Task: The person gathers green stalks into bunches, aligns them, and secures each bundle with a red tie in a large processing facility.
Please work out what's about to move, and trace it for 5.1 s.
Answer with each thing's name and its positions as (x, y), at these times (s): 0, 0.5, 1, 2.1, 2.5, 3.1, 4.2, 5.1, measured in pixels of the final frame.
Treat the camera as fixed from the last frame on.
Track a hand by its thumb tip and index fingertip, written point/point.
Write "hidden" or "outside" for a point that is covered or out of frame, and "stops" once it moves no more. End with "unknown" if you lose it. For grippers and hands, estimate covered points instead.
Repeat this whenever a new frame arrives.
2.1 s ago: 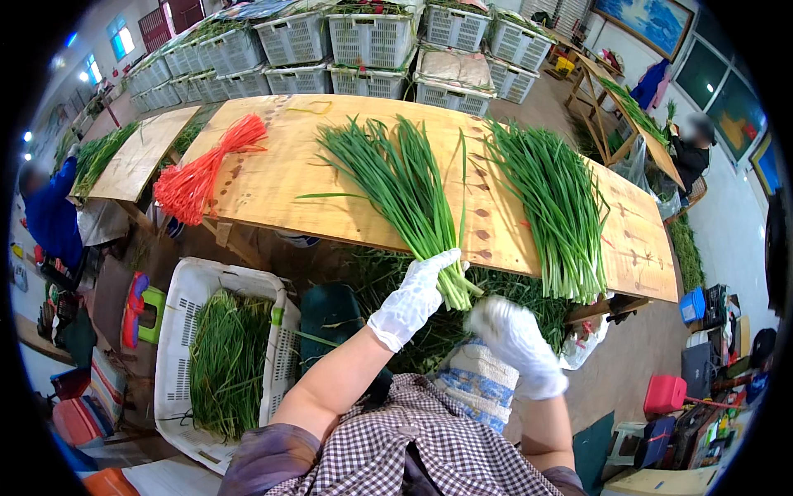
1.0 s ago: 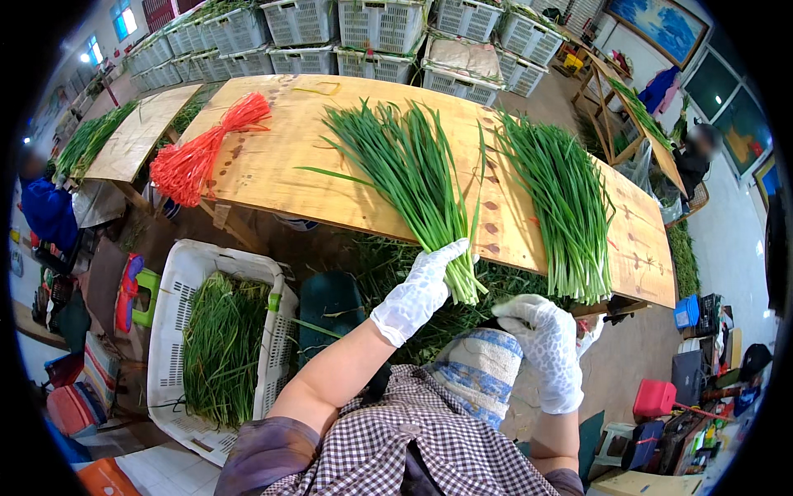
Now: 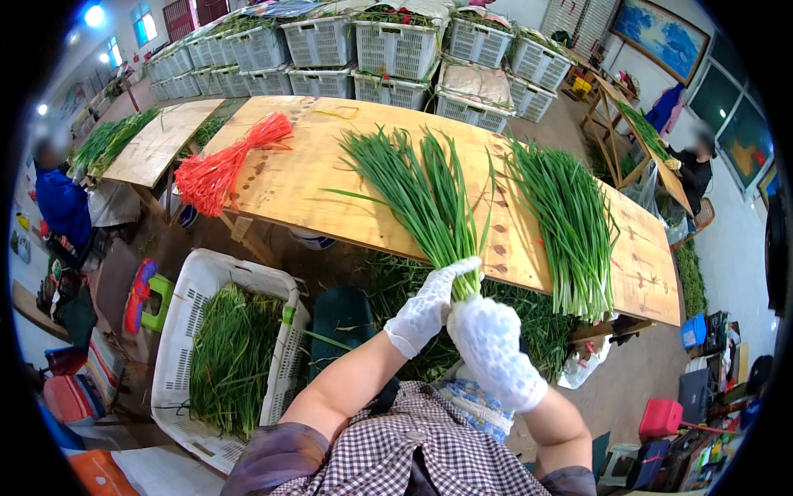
handful of green chives: (434, 208) (437, 220) (478, 180) (699, 174) (593, 222) hidden hidden hidden
left hand: (472, 257)/(475, 260) (483, 270)/(491, 263) (508, 303)/(504, 267) (552, 277)/(567, 263) (625, 245)/(628, 240) (605, 273)/(597, 273) (525, 277)/(520, 267) (530, 247)/(524, 239)
right hand: (462, 313)/(466, 314) (522, 314)/(518, 277) (476, 252)/(485, 229) (680, 220)/(677, 214) (602, 266)/(598, 262) (624, 274)/(624, 273) (620, 276)/(622, 263) (614, 274)/(615, 263)

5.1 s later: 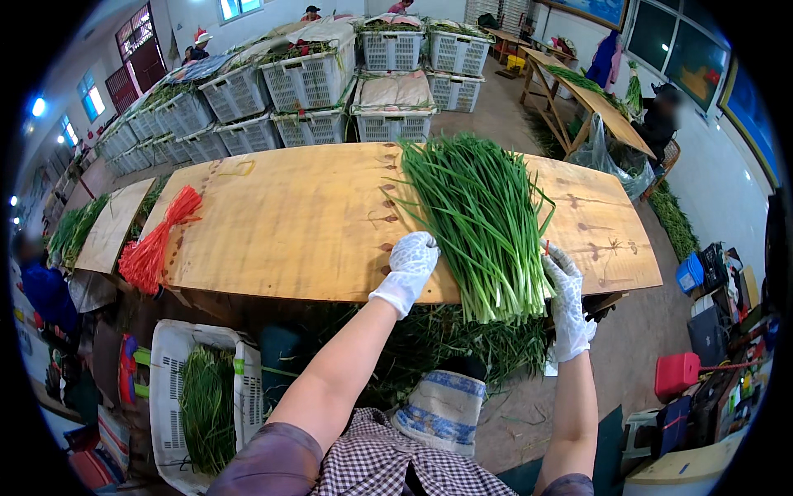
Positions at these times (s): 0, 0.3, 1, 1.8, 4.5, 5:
large bundle of green chives: (483, 226) (483, 226) (490, 214) (486, 221) (478, 219) (312, 99)
red plastic tie: (546, 248) (556, 240) (489, 227) (481, 219) (478, 229) (317, 198)
left hand: (436, 254)/(429, 247) (442, 247)/(441, 248) (486, 254)/(479, 233) (476, 223)/(476, 201) (459, 213)/(429, 207) (297, 158)/(286, 91)
right hand: (545, 258)/(545, 245) (551, 244)/(549, 238) (495, 221)/(493, 220) (486, 228)/(504, 198) (547, 225)/(532, 233) (302, 214)/(333, 145)

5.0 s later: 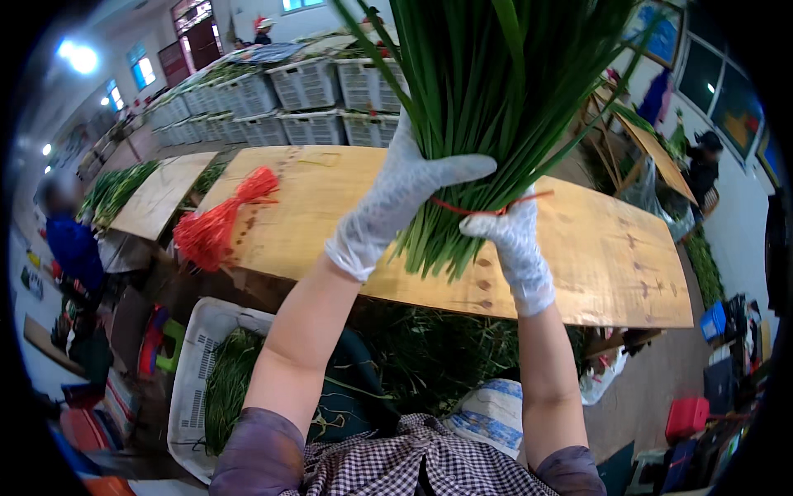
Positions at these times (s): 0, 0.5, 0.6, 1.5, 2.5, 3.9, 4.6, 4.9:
large bundle of green chives: (483, 118) (383, 106) (368, 87) (385, 127) (451, 223) (453, 203) (451, 212) (451, 214)
red plastic tie: (477, 211) (370, 221) (364, 187) (373, 234) (398, 220) (421, 213) (428, 230) (434, 223)
left hand: (495, 175)/(457, 101) (379, 136)/(367, 99) (367, 75)/(362, 45) (398, 104)/(388, 78) (380, 229)/(379, 223) (398, 252)/(393, 196) (401, 264)/(405, 210) (400, 262)/(412, 213)
right hand: (458, 222)/(484, 163) (373, 167)/(380, 134) (368, 115)/(378, 83) (374, 165)/(398, 135) (405, 218)/(407, 211) (430, 239)/(441, 237) (458, 215)/(457, 221) (455, 209)/(453, 216)

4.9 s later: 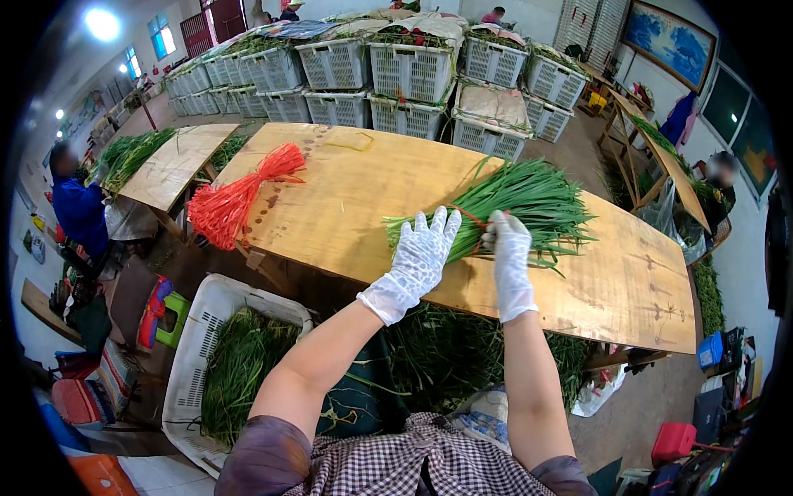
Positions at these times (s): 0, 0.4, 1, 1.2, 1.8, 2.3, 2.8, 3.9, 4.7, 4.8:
large bundle of green chives: (493, 217) (487, 219) (489, 224) (494, 222) (502, 225) (502, 224) (473, 272) outside outside outside
red plastic tie: (475, 223) (476, 213) (470, 217) (475, 230) (465, 234) (463, 234) (472, 290) outside outside outside
left hand: (436, 259)/(456, 211) (402, 193)/(406, 169) (417, 236)/(407, 210) (464, 265)/(451, 196) (458, 254)/(445, 221) (464, 257)/(445, 236) (437, 263)/(444, 263) outside outside outside
right hand: (498, 213)/(495, 220) (495, 202)/(494, 213) (482, 198)/(474, 205) (486, 198)/(477, 207) (477, 237)/(470, 252) (492, 288)/(489, 279) (446, 341)/(461, 312) (294, 364)/(287, 343) (277, 382)/(273, 371) (275, 384)/(274, 373)

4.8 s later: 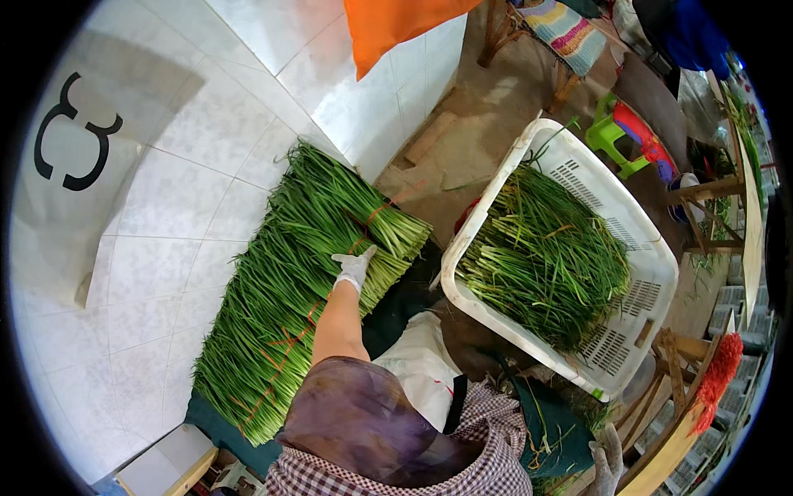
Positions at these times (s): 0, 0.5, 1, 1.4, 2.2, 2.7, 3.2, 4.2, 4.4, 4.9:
large bundle of green chives: (335, 233) (346, 220) (341, 230) (350, 216) hidden hidden hidden hidden hidden hidden
bundle of red plastic ties: (717, 377) (717, 377) (717, 377) (717, 377) (717, 377) (717, 377) (717, 377) (715, 381) (706, 361) (697, 443)
red plastic tie: hidden hidden hidden hidden hidden hidden hidden hidden (681, 384) (660, 425)
withered leaf scraps: (545, 434) (545, 434) (545, 434) (545, 434) (561, 440) hidden hidden hidden hidden hidden
left hand: (375, 248)/(332, 256) (403, 211)/(375, 226) (363, 244)/(335, 263) (376, 232)/(352, 236) (582, 443)/(590, 440) (558, 459)/(578, 454) (570, 446)/(580, 445) (685, 391)/(683, 383) (676, 398)/(675, 391) (677, 409)/(677, 402)
right hand: (609, 455)/(612, 432) (597, 471)/(601, 449) (593, 478)/(600, 457) (579, 485)/(593, 468) (510, 492)/(515, 489) (513, 465)/(513, 464) (508, 439)/(505, 430) (701, 405)/(716, 406) (709, 386)/(710, 385) (690, 474)/(695, 464)

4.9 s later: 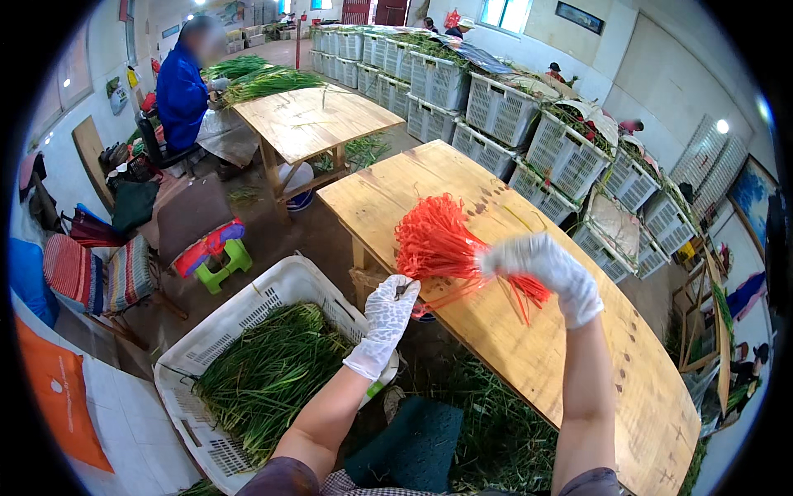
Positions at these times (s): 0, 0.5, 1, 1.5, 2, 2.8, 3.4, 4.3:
red plastic tie: (444, 299) (398, 285) (536, 459) (616, 403) stops
handful of untrimmed green chives: hidden hidden hidden hidden hidden (298, 426) (302, 420) (347, 373)
left hand: (416, 284)/(409, 283) (345, 310)/(341, 307) (514, 458)/(519, 453) (590, 375)/(600, 363) outside (271, 460)/(249, 427) (280, 461)/(278, 449) (246, 456)/(263, 455)
right hand: (506, 254)/(495, 242) (500, 250)/(493, 231) (564, 481)/(554, 465) (639, 430)/(651, 414) (470, 462)/(475, 441) (433, 425)/(431, 404) (303, 435)/(286, 408) (355, 371)/(366, 337)

